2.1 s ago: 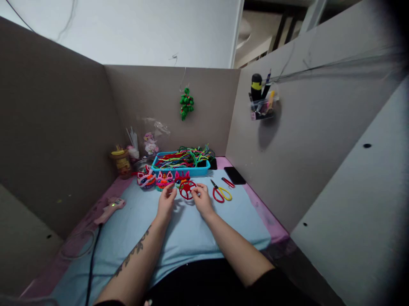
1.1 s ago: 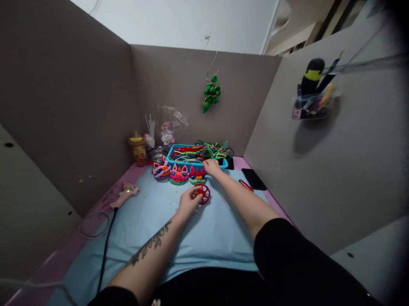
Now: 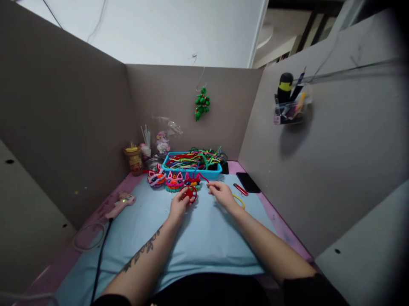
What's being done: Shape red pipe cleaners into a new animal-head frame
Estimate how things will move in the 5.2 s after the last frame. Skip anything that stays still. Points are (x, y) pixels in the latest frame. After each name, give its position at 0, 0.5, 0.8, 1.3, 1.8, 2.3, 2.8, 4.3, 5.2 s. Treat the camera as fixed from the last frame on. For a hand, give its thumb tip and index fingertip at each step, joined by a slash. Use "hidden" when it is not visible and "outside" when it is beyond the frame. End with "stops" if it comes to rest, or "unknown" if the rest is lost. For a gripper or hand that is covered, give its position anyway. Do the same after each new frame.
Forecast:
red wheel-shaped pipe cleaner frame: (190, 195) (183, 189) (178, 188) (186, 191) (194, 199) (193, 198) (193, 201) stops
short red pipe cleaner: (203, 178) (197, 196) (207, 181) hidden hidden hidden hidden hidden hidden
long red pipe cleaner: hidden hidden hidden hidden (181, 157) (195, 145) (198, 143) (204, 184) (199, 195)
left hand: (191, 196)/(189, 188) (184, 190)/(180, 184) (179, 189)/(175, 185) (188, 194)/(183, 188) (194, 200)/(192, 196) (195, 200)/(191, 195) (192, 200)/(188, 197) (201, 192)/(201, 181) (192, 197)/(198, 195)
right hand: (210, 187)/(206, 186) (210, 202)/(204, 200) (215, 187)/(211, 184) (201, 165)/(199, 162) (187, 153)/(186, 154) (198, 133)/(197, 134) (201, 131)/(200, 132) (212, 190)/(207, 190) (206, 194)/(201, 197)

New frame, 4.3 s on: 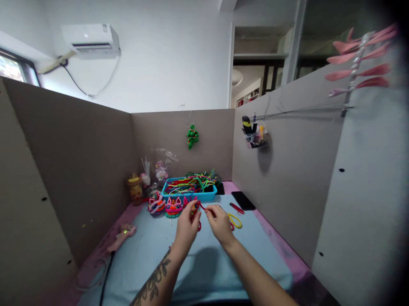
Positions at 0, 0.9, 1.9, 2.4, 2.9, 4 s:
long red pipe cleaner: (201, 205) (198, 217) (194, 215) (193, 217) (191, 216) (153, 273)
left hand: (199, 212)/(198, 202) (192, 219)/(197, 217) (169, 220)/(170, 218) (166, 220)/(165, 222) (163, 215)/(161, 218) (164, 220)/(166, 217)
right hand: (208, 210)/(204, 211) (204, 216)/(201, 219) (222, 214)/(219, 216) (221, 216)/(218, 218) (218, 218)/(215, 221) (194, 192)/(192, 191)

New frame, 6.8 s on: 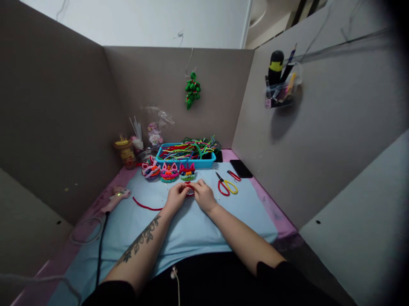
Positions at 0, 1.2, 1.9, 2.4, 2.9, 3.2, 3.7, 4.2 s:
long red pipe cleaner: (157, 209) (156, 203) (159, 202) (159, 203) (159, 203) (159, 202) (160, 199) (160, 198)
right hand: (195, 188)/(188, 184) (190, 191)/(187, 190) (191, 188)/(191, 188) (191, 188)/(186, 186) (191, 188)/(188, 187) (192, 188)/(190, 190) stops

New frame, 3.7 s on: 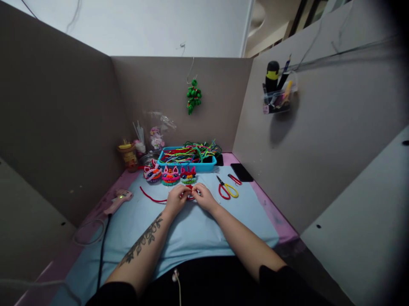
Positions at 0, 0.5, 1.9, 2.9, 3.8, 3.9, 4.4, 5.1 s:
long red pipe cleaner: (162, 201) (161, 201) (161, 197) (160, 195) (161, 200) (162, 199) (162, 195) (162, 193)
left hand: (189, 191)/(192, 192) (187, 191)/(189, 192) (189, 194)/(188, 200) (190, 193)/(190, 192) (190, 192)/(191, 192) (189, 192)/(191, 192) (191, 195)/(191, 194) (190, 192)/(191, 191)

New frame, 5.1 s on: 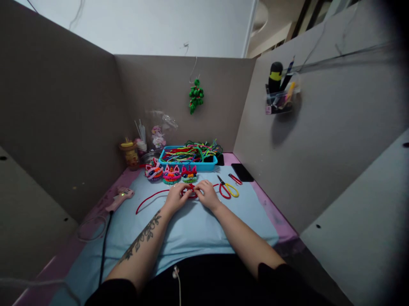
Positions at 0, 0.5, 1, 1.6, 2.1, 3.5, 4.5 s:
long red pipe cleaner: (164, 191) (164, 195) (163, 197) (163, 187) (162, 186) (162, 187) (160, 183)
left hand: (191, 191)/(192, 190) (192, 192)/(192, 195) (192, 194)/(192, 199) (191, 192)/(191, 193) (188, 191)/(189, 193) (189, 191)/(190, 193) (189, 192)/(193, 193)

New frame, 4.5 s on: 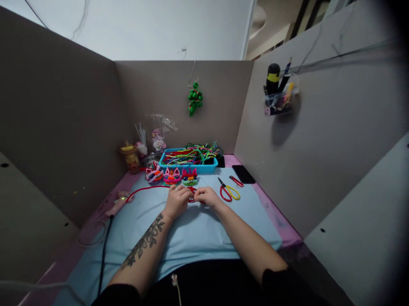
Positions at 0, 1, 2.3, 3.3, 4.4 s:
long red pipe cleaner: (160, 187) (162, 193) (242, 161) (216, 177) (217, 178)
left hand: (190, 195)/(193, 197) (186, 192)/(187, 191) (184, 195)/(183, 195) (185, 192)/(185, 189) (190, 192)/(188, 185)
right hand: (193, 198)/(194, 200) (210, 179)/(209, 180) (266, 175)/(267, 174) (200, 192)/(197, 192) (198, 193)/(195, 193)

